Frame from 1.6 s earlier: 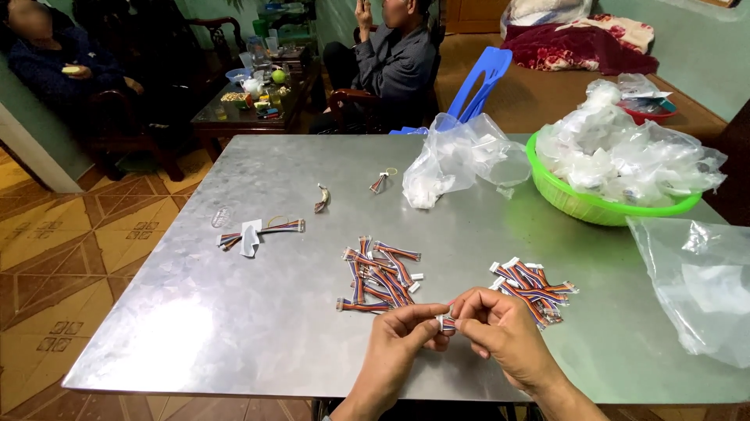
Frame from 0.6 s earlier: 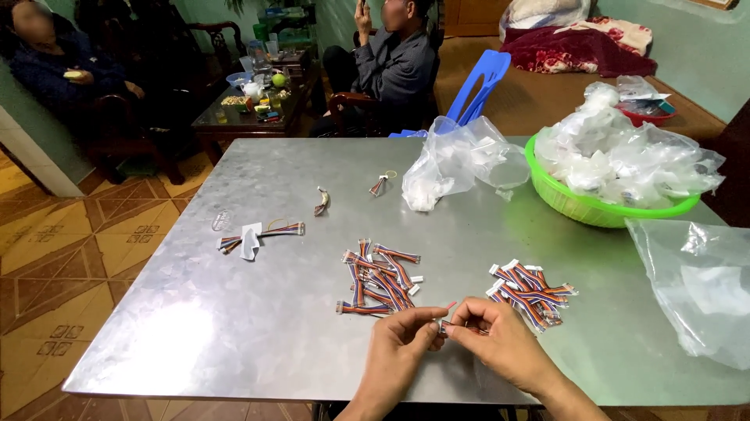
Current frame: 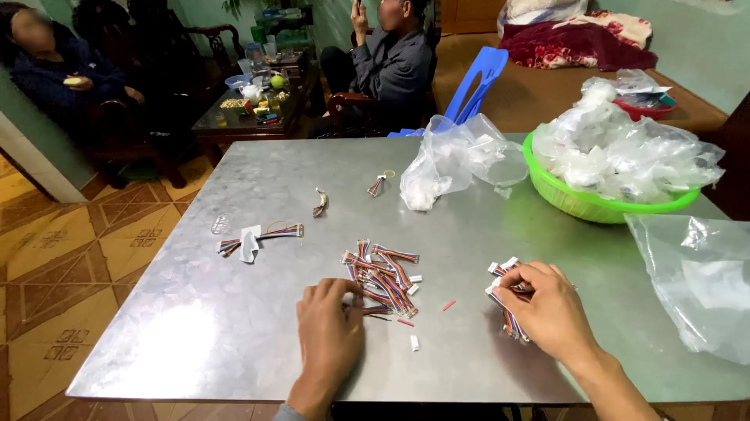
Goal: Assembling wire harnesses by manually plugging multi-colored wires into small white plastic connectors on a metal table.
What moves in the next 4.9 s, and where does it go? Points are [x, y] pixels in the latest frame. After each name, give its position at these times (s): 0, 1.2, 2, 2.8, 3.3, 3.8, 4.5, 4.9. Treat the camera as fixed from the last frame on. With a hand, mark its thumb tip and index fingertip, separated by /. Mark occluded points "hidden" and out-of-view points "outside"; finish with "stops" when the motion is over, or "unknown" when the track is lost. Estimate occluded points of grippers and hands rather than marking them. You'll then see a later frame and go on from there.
multicolored wire ribbon with loose ends: [370, 310] [377, 308] [434, 312] [448, 321] [455, 331] [441, 314] [452, 317] [474, 319]
small white plastic connector: [415, 343] [415, 343] [415, 343] [415, 343] [415, 343] [415, 343] [415, 343] [415, 322]
left hand: [355, 304]/[363, 297] [350, 317]/[359, 315] [434, 332]/[420, 305] [446, 344]/[430, 300] [456, 352]/[442, 308] [437, 329]/[420, 292] [441, 334]/[430, 296] [422, 331]/[406, 322]
right hand: [499, 290]/[505, 300] [422, 355]/[408, 326] [432, 330]/[426, 332] [435, 333]/[448, 342] [450, 311]/[465, 321] [441, 322]/[443, 323] [448, 310]/[452, 314] [454, 306]/[459, 310]

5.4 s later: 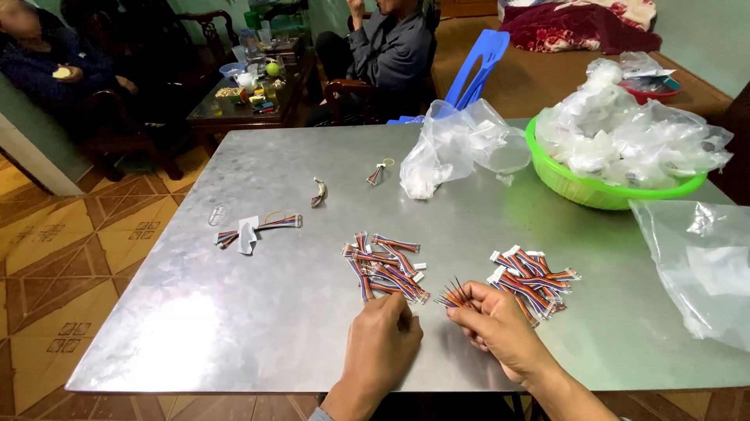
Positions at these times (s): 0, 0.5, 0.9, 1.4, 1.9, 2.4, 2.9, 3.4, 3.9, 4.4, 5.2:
small white plastic connector: [418, 309] [424, 305] [428, 306] [431, 309] [429, 310] [432, 311] [437, 312] stops
left hand: [407, 324]/[400, 326] [417, 303]/[427, 300] [425, 308]/[432, 293] [432, 312]/[438, 296] [427, 313]/[435, 299] [426, 316]/[435, 302] [434, 308]/[434, 309] [434, 318]/[437, 302] [437, 317]/[440, 300] [436, 316]/[438, 300] [437, 310]/[438, 308]

